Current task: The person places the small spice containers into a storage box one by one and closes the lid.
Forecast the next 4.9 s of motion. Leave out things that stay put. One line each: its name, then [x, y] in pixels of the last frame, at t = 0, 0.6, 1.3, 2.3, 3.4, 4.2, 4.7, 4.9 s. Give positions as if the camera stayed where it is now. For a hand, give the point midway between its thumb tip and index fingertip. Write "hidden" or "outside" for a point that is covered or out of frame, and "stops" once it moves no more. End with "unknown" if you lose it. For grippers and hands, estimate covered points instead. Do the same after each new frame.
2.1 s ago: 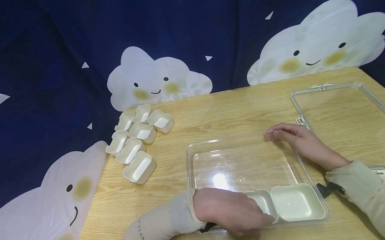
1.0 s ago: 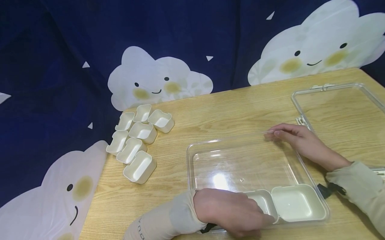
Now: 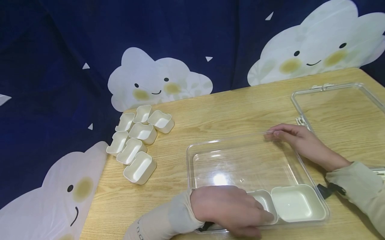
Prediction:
left hand: [259, 228] [258, 216] [252, 197] [214, 166] [168, 150] [151, 153] [149, 155] [149, 156]

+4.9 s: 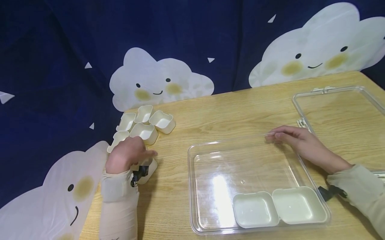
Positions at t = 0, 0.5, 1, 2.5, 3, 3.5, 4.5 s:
white spice container: [149, 168] [150, 167] [154, 160] [163, 154] [168, 152] [173, 150] [174, 144]
left hand: [150, 157] [154, 161] [159, 165] [161, 158] [167, 156] [174, 155] [176, 154]

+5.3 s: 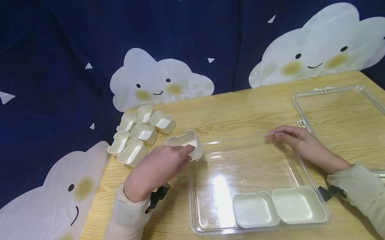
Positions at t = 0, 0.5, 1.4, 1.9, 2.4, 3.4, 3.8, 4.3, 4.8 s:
white spice container: [185, 145] [194, 149] [205, 160] [208, 171] [211, 179] [215, 191] [217, 196] [217, 196] [218, 199]
left hand: [189, 159] [199, 164] [206, 173] [206, 181] [207, 187] [213, 202] [216, 208] [217, 211] [217, 214]

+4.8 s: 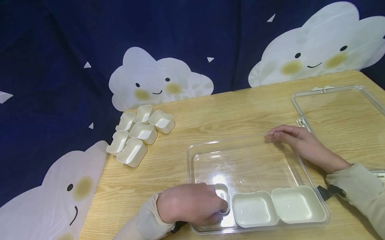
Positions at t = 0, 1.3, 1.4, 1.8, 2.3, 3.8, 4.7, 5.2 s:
white spice container: [218, 199] [222, 207] [222, 208] [222, 208] [223, 207] [213, 215] stops
left hand: [216, 214] [221, 228] [221, 229] [220, 229] [226, 229] [229, 233] [232, 231] [231, 215]

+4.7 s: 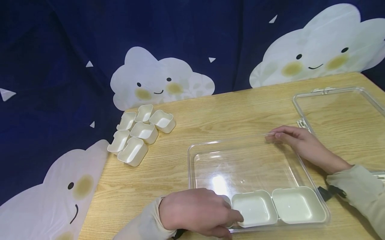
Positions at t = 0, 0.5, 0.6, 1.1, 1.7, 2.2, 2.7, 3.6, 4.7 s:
left hand: [233, 230] [231, 214] [230, 210] [222, 194] [211, 174] [201, 156] [192, 144] [175, 124] [173, 127]

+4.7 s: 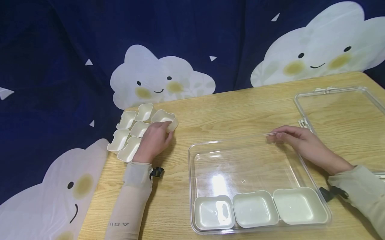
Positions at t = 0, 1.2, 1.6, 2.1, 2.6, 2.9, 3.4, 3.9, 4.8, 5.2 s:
white spice container: [165, 120] [176, 126] [175, 127] [175, 127] [177, 129] [178, 130] [178, 130] [179, 127] [188, 126] [192, 127]
left hand: [173, 126] [183, 129] [178, 133] [181, 134] [184, 137] [184, 138] [184, 138] [185, 134] [193, 136] [198, 138]

